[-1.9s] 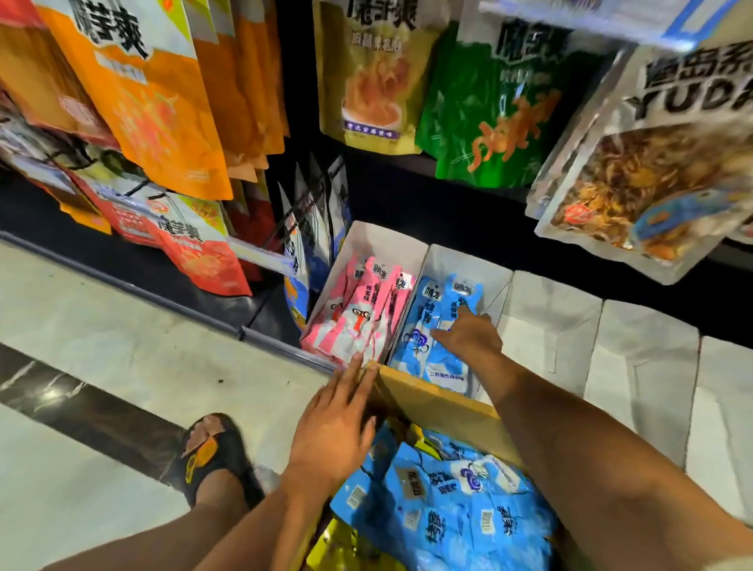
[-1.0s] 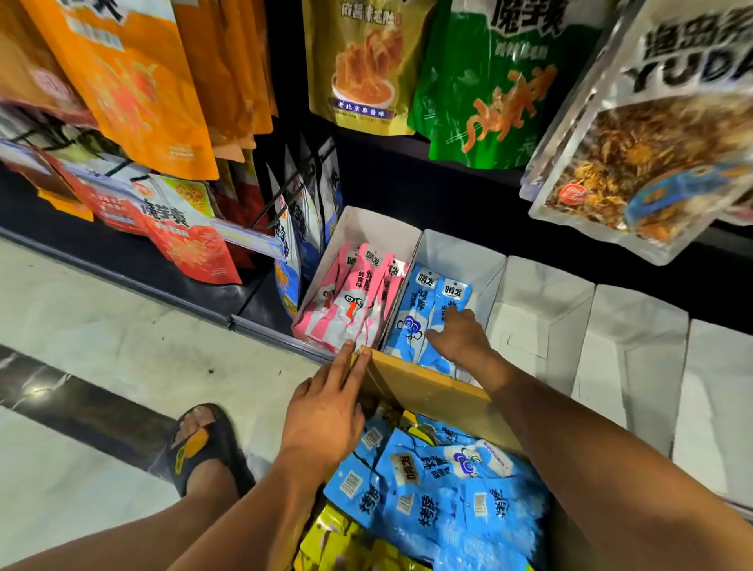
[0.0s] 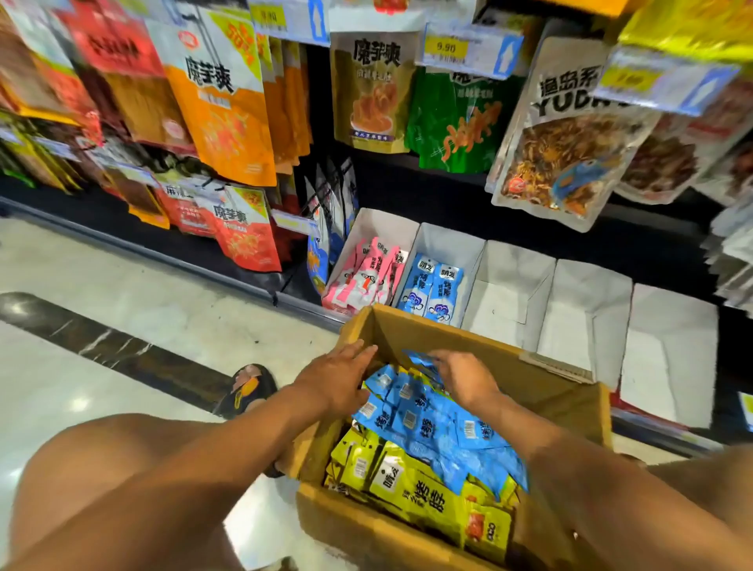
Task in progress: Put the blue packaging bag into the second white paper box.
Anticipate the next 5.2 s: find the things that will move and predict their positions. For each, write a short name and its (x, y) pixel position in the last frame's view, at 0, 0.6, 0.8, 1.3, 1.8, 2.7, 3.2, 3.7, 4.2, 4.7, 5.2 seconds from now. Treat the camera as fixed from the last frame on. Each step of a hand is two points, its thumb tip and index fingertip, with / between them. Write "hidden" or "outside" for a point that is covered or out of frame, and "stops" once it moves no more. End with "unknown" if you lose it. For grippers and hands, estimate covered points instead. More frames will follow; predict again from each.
blue snack packet: (431, 370) (452, 337) (425, 330) (406, 320) (402, 315) (427, 324) (419, 323) (405, 312) (411, 323) (406, 316) (381, 281)
blue snack packet: hidden hidden hidden (486, 453) (503, 436) (469, 332) (482, 319) (507, 324) (462, 317) (445, 313) (447, 269)
left hand: (369, 389)/(375, 339) (458, 357)/(461, 345) (442, 345)/(428, 342) (417, 326)/(418, 327) (415, 325)/(415, 322) (452, 334)/(451, 316) (445, 310)/(439, 298) (397, 263)/(419, 302) (414, 300)/(418, 295) (422, 305)/(419, 288) (381, 269)/(381, 258)
right hand: (441, 363)/(426, 359) (487, 308)/(477, 303) (470, 335)/(466, 322) (473, 427)/(459, 403) (491, 413)/(496, 412) (505, 270)/(512, 271) (468, 308)/(465, 303) (483, 286)/(479, 303) (470, 319)/(471, 300) (459, 316)/(457, 317) (459, 274)/(462, 276)

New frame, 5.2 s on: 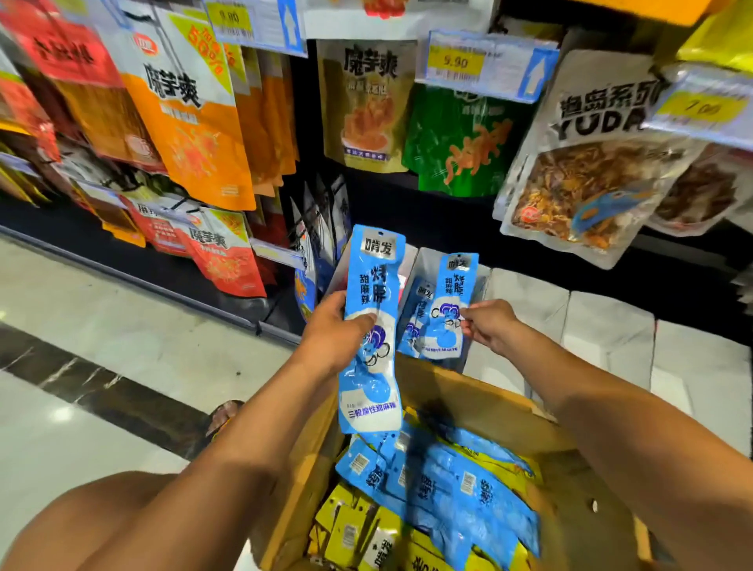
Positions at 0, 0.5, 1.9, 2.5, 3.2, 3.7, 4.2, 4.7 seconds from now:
blue snack packet: (372, 332) (342, 322) (378, 338) (419, 316) (445, 324) stops
blue snack packet: (448, 306) (413, 318) stops
left hand: (372, 317)/(373, 303) (343, 313)/(344, 297) (371, 334)/(373, 319) (398, 336)/(390, 309) (365, 411)/(352, 353) (360, 408)/(352, 353) stops
right hand: (462, 312)/(466, 314) (425, 324)/(428, 323) (362, 374)/(379, 325) (402, 324)/(426, 303) (422, 327)/(453, 309) (424, 340)/(445, 323) (436, 389)/(431, 377) (418, 503)/(425, 469)

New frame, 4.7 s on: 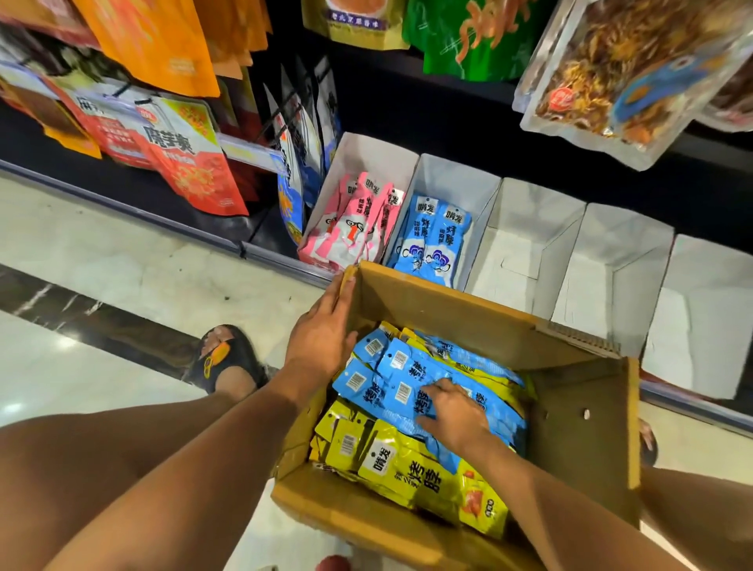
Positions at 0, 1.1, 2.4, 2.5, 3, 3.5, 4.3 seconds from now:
blue snack packet: (426, 414) (515, 448) (396, 333) (396, 329) (405, 337) (464, 317) (456, 279)
blue snack packet: hidden hidden (471, 404) (469, 402) (481, 390) (537, 331) (493, 264)
left hand: (355, 330)/(345, 271) (487, 364)/(485, 346) (382, 330)/(390, 315) (384, 330)/(389, 314) (395, 335)/(397, 317) (459, 298)/(448, 261) (472, 272)/(470, 249)
right hand: (417, 416)/(423, 385) (527, 343)/(518, 348) (470, 417)/(478, 369) (469, 416)/(473, 370) (486, 405)/(490, 351) (557, 280)/(588, 239) (491, 281)/(481, 266)

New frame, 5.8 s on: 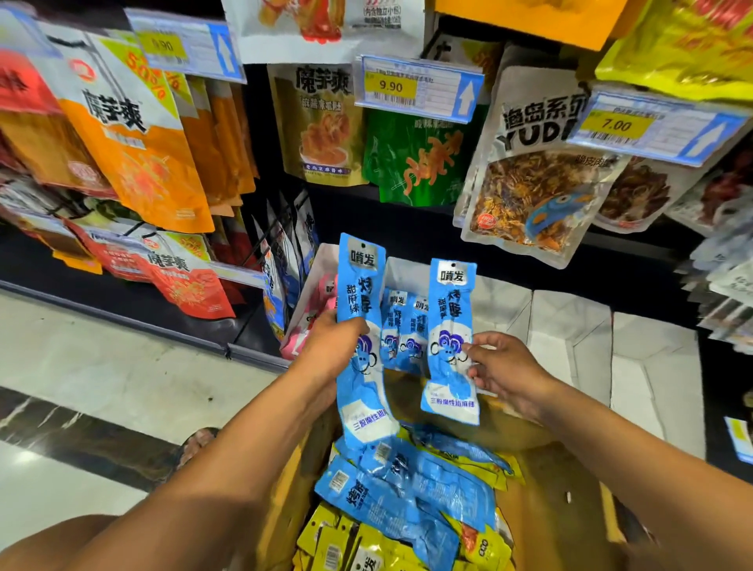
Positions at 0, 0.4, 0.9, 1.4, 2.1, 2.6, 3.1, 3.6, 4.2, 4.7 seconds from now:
blue snack packet: (361, 339) (341, 325) (328, 320) (347, 329) (384, 340) (419, 323) (415, 332) (415, 332) (417, 339) (417, 339)
blue snack packet: (451, 341) (406, 318) (387, 329) stops
left hand: (365, 329)/(370, 316) (341, 314)/(348, 302) (326, 311)/(336, 299) (347, 321)/(348, 308) (383, 330)/(377, 321) (355, 383)/(345, 344) (354, 419)/(333, 369) (355, 422)/(336, 373) (347, 442)/(336, 382) (345, 446)/(338, 387)
right hand: (463, 348)/(466, 346) (420, 325)/(421, 319) (398, 333)/(401, 340) (389, 315)/(388, 314) (363, 382)/(392, 341) (398, 331)/(423, 307) (393, 342)/(416, 324) (394, 345)/(414, 328) (412, 435)/(410, 414) (420, 491)/(420, 456)

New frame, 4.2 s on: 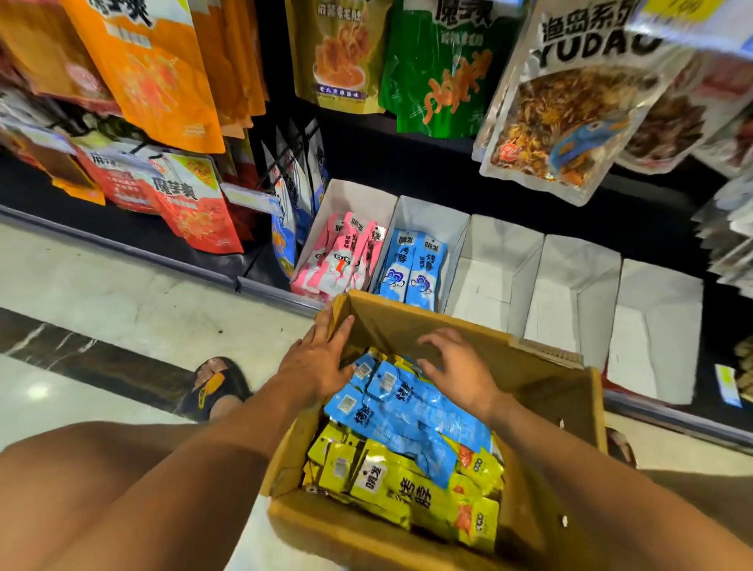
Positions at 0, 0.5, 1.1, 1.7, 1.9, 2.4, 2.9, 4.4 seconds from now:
blue snack packet: (421, 403) (418, 404) (419, 394) (488, 310) (498, 301) (431, 279) (397, 252) (381, 260)
blue snack packet: (388, 430) (388, 430) (388, 430) (388, 430) (388, 430) (388, 430) (391, 432) (471, 277)
left hand: (358, 366)/(348, 312) (355, 370)/(349, 317) (352, 365)/(348, 314) (416, 344)/(455, 305) (474, 330)/(496, 286) (430, 276)/(428, 254) (397, 252)/(394, 230) (383, 233)/(381, 214)
right hand: (421, 362)/(419, 344) (423, 416)/(424, 386) (414, 410)/(425, 376) (474, 315)/(488, 276) (477, 301)/(500, 269) (478, 296)/(469, 289) (423, 429)/(425, 422) (502, 304)/(509, 312)

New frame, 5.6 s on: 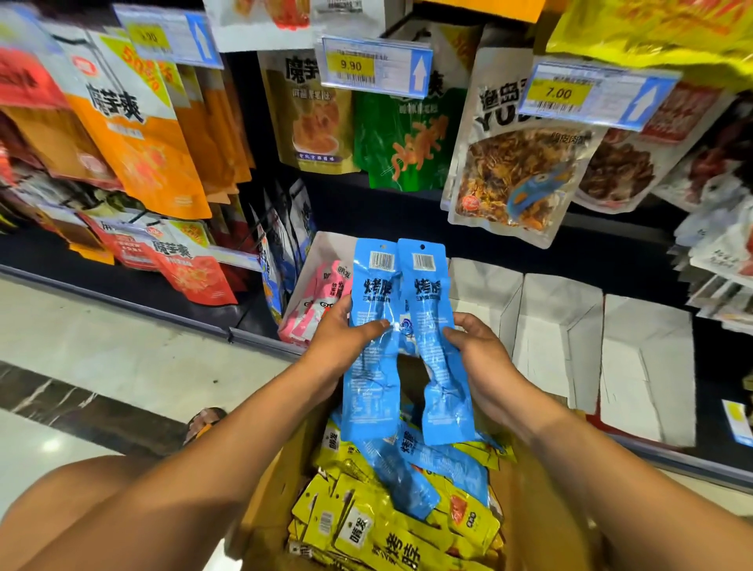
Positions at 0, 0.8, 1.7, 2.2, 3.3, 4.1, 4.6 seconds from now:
blue snack packet: (373, 339) (360, 355) (360, 365) (344, 326) (307, 322) (347, 325) (375, 311)
blue snack packet: (437, 341) (453, 342) (456, 341) (432, 333) (378, 313) (373, 288) hidden
left hand: (389, 323)/(381, 297) (370, 344)/(383, 314) (377, 319)/(370, 312) (352, 309)/(354, 291) (313, 303)/(314, 288) (343, 314)/(348, 294) (357, 309)/(348, 288)
right hand: (443, 326)/(435, 322) (434, 333)/(431, 324) (444, 317)/(440, 318) (431, 325)/(438, 322) (395, 313)/(399, 313) (327, 352)/(354, 297) (366, 316)/(386, 286)

